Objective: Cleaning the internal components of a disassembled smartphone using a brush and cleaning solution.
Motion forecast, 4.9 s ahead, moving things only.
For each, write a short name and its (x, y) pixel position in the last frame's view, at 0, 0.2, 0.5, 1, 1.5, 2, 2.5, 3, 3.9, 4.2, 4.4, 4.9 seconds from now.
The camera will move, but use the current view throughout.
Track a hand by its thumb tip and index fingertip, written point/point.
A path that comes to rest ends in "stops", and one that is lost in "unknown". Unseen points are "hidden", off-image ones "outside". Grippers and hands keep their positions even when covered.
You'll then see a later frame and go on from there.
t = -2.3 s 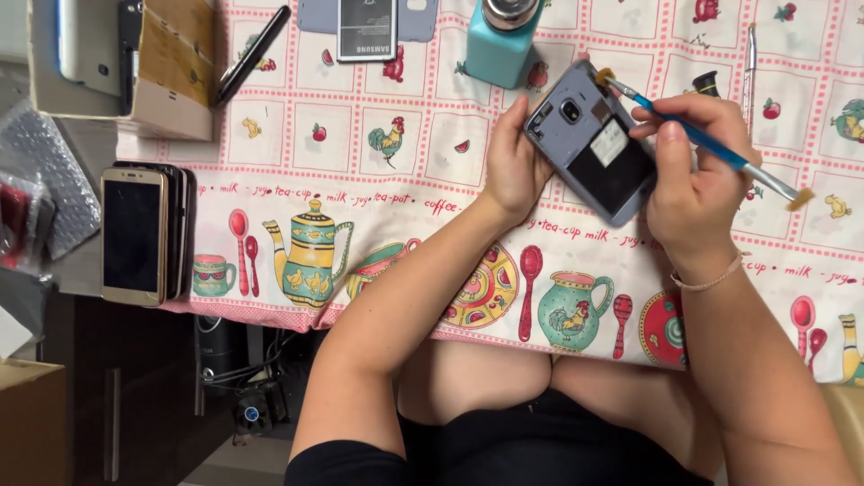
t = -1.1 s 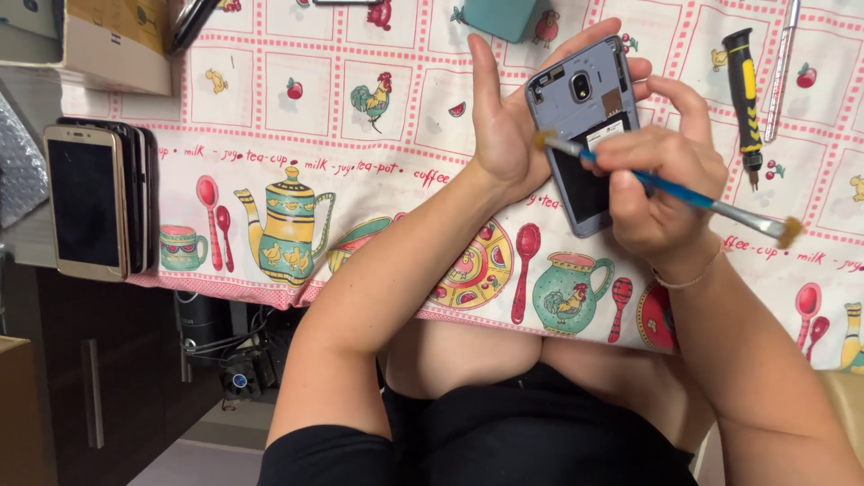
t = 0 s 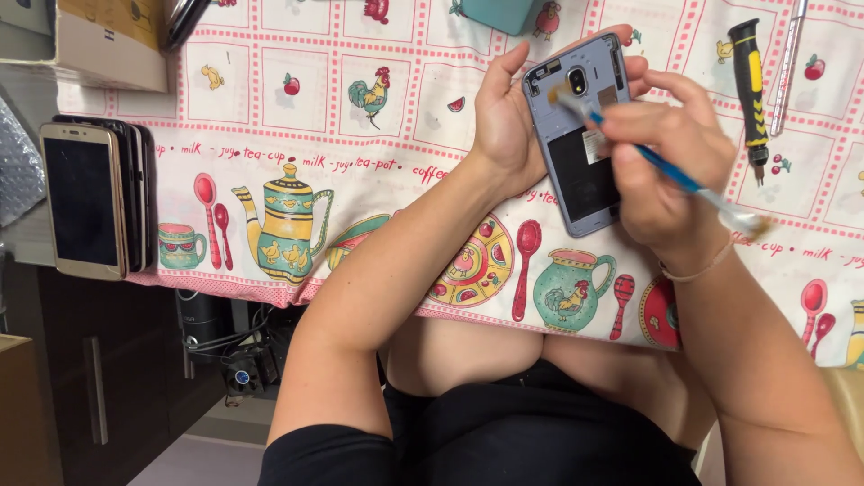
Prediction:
opened blue-grey smartphone: (583, 135) (586, 133) (585, 135) (586, 134) (593, 128) (582, 94) (577, 90) (577, 90) (556, 86) (554, 89) (558, 88) (565, 100)
blue double-ended brush: (661, 163) (723, 147) (706, 160) (747, 136) (734, 119) (749, 130) (757, 129) (725, 143) (749, 175) (690, 216) (661, 234) (668, 172)
left hand: (529, 42)/(621, 33) (527, 40)/(625, 33) (526, 38)/(622, 32) (528, 34)/(625, 33) (516, 53)/(606, 30) (539, 19)/(620, 6) (529, 13)/(616, 31) (523, 15)/(617, 31) (486, 47)/(599, 27) (486, 51)/(605, 36) (490, 47)/(615, 41) (508, 46)/(612, 38)
right hand: (630, 141)/(611, 135) (676, 125)/(654, 122) (670, 131)/(646, 137) (698, 118)/(666, 112) (703, 91)/(673, 72) (702, 107)/(670, 103) (707, 103)/(685, 100) (676, 153)/(662, 167) (699, 151)/(676, 157) (641, 195)/(622, 196) (622, 206)/(604, 200) (623, 150)/(601, 143)

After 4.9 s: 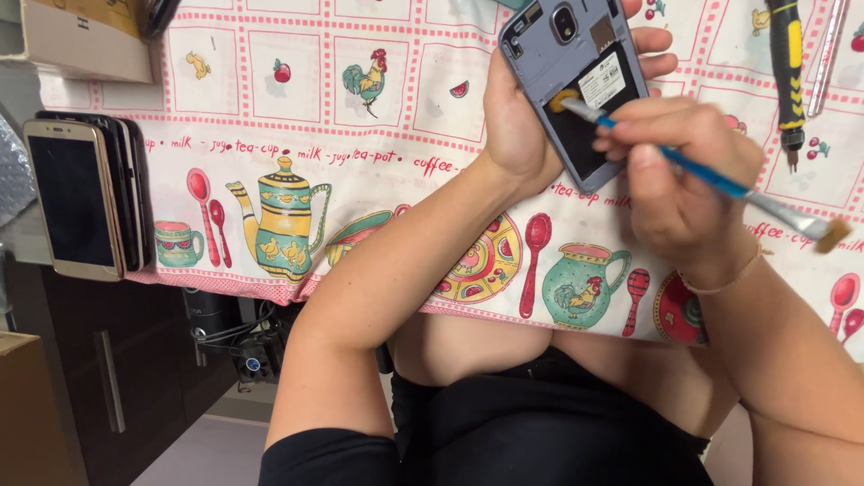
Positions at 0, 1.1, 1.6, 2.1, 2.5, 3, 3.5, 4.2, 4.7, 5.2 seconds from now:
opened blue-grey smartphone: (578, 84) (599, 95) (598, 93) (594, 91) (585, 90) (581, 91) (585, 91) (579, 94) (584, 95) (585, 99)
blue double-ended brush: (694, 167) (680, 222) (732, 181) (756, 149) (766, 144) (763, 150) (701, 184) (678, 174) (747, 162) (827, 108)
left hand: (515, 23)/(633, 12) (564, 6)/(671, 50) (569, 3)/(671, 48) (551, 5)/(665, 41) (537, 8)/(650, 26) (528, 12)/(642, 27) (523, 28)/(639, 35) (545, 11)/(649, 35) outside/(651, 43) outside/(663, 45)
right hand: (644, 143)/(618, 134) (624, 190)/(606, 205) (665, 154)/(631, 157) (697, 113)/(661, 112) (701, 128)/(671, 134) (693, 135)/(661, 148) (642, 170)/(625, 186) (634, 145)/(609, 132) (668, 146)/(629, 143) (758, 104)/(718, 128)

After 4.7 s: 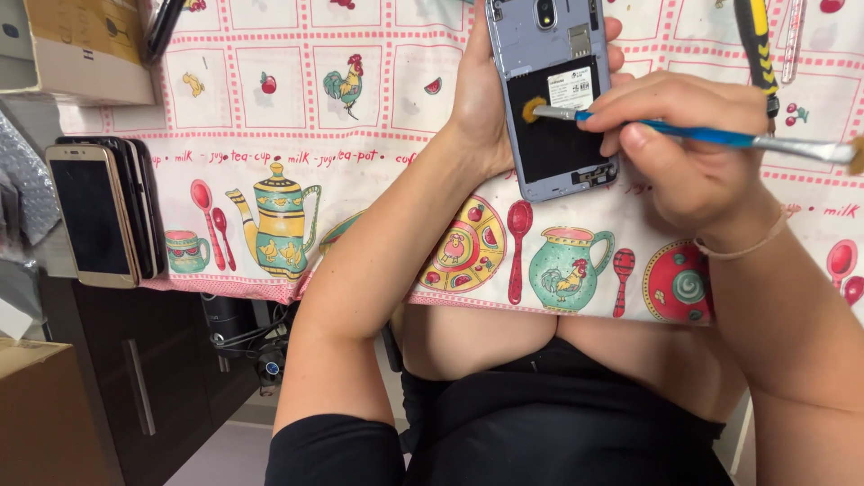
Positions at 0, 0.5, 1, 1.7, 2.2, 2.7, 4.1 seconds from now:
opened blue-grey smartphone: (552, 84) (552, 88) (566, 92) (535, 34) (511, 9) outside (554, 75)
blue double-ended brush: (695, 134) (771, 75) (731, 40) stops
long black-handled brush: hidden hidden outside hidden hidden outside (680, 208)
left hand: outside/(610, 28) outside/(620, 29) (517, 25)/(634, 17) outside outside outside (469, 16)/outside
right hand: (619, 125)/(586, 125) (702, 77)/(674, 104) outside/(852, 25) unknown

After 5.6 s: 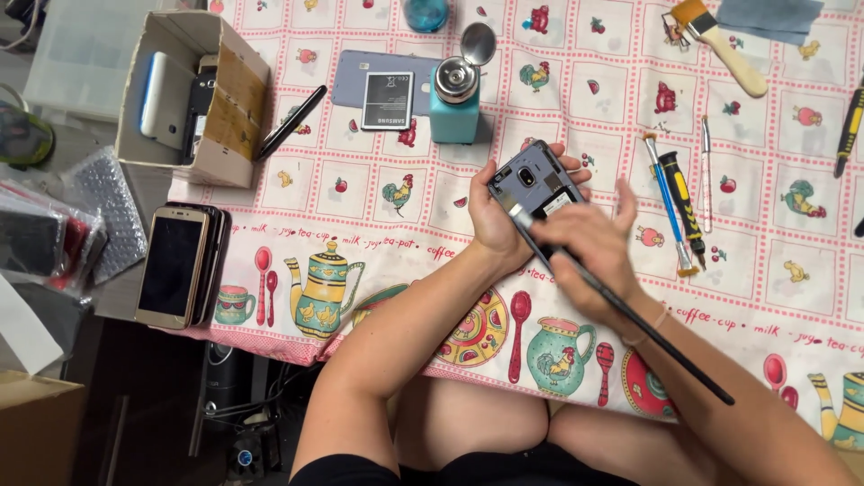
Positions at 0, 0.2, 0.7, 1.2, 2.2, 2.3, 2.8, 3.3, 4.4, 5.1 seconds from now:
opened blue-grey smartphone: (543, 203) (547, 215) (552, 208) (550, 224) (557, 230) (558, 223) (557, 228) (560, 231) (555, 245) (554, 243)
long black-handled brush: (618, 304) (624, 273) (614, 311) (622, 284) (645, 285) (626, 304) (642, 289) (649, 291) (665, 261) (677, 245)
left hand: (490, 165)/(562, 146) (492, 169)/(563, 150) (501, 175)/(574, 157) (502, 173)/(569, 147) (512, 164)/(572, 152) (515, 164)/(576, 154) (517, 167)/(576, 154) (525, 161)/(585, 160) (546, 172)/(571, 211) (542, 170)/(553, 205)
right hand: (550, 257)/(529, 232) (584, 220)/(578, 193) (543, 264)/(530, 237) (575, 228)/(569, 198) (588, 219)/(575, 194) (554, 244)/(535, 219) (583, 222)/(566, 201) (580, 226)/(559, 205) (599, 239)/(575, 230) (620, 227)/(596, 224)

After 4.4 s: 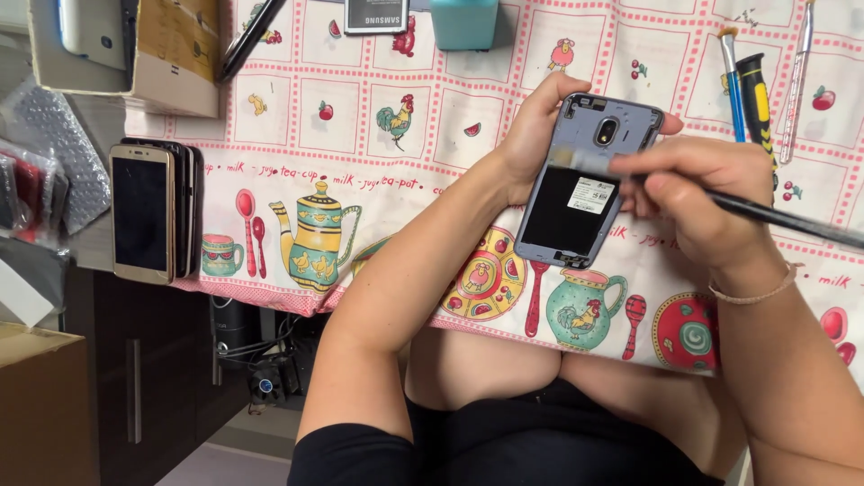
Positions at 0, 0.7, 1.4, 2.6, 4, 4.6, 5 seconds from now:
opened blue-grey smartphone: (589, 180) (588, 178) (587, 182) (581, 149) (564, 124) (563, 123) (569, 129)
long black-handled brush: (736, 204) (753, 182) (789, 176) (777, 193) (739, 196) (740, 221) (732, 204)
left hand: (585, 83)/(614, 136) (581, 81)/(592, 129) (581, 81)/(657, 118) (534, 58)/(627, 68) (495, 66)/(571, 58) (493, 65)/(572, 56) (503, 72)/(596, 48)
right hand: (649, 174)/(619, 163) (677, 157)/(645, 153) (727, 149)/(702, 136) (712, 167)/(674, 161) (685, 154)/(652, 150) (663, 199)/(626, 205) (662, 149)/(664, 124)

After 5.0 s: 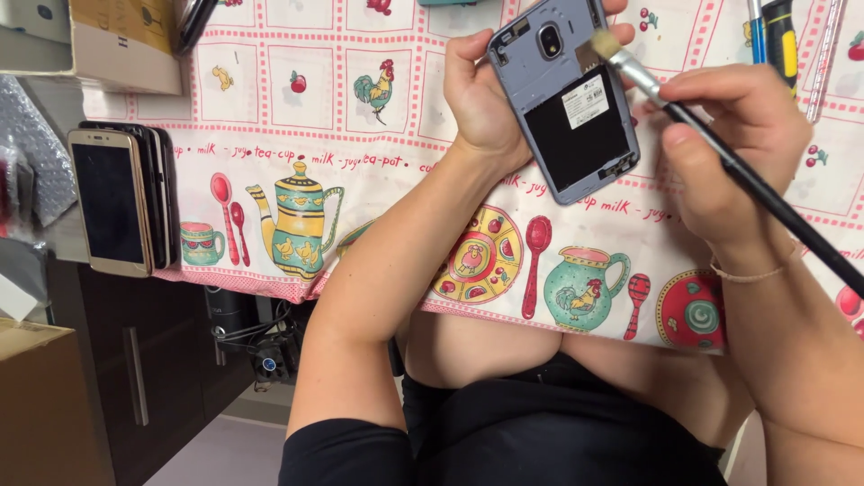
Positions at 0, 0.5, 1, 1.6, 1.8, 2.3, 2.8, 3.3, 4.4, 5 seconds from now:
opened blue-grey smartphone: (567, 97) (610, 73) (573, 49) (500, 42) (489, 41) (499, 51) (503, 53) (502, 59) (497, 61) (516, 61)
long black-handled brush: (749, 180) (768, 196) (788, 206) (728, 263) (739, 283) (714, 287) (655, 294) (719, 284) (668, 306) (753, 279)
left hand: (491, 33)/outside (528, 16)/(658, 40) outside (413, 55)/outside (400, 50)/outside (406, 68)/outside (407, 59)/outside (411, 65)/(576, 2) (406, 65)/(565, 6) (423, 52)/(593, 13)
right hand: (672, 119)/(675, 88) (698, 97)/(697, 72) (691, 99)/(686, 77) (625, 157)/(607, 118) (617, 169)/(586, 147) (605, 154)/(594, 127) (553, 200)/(530, 183) (620, 136)/(608, 109) (560, 189)/(549, 180) (625, 131)/(611, 112)

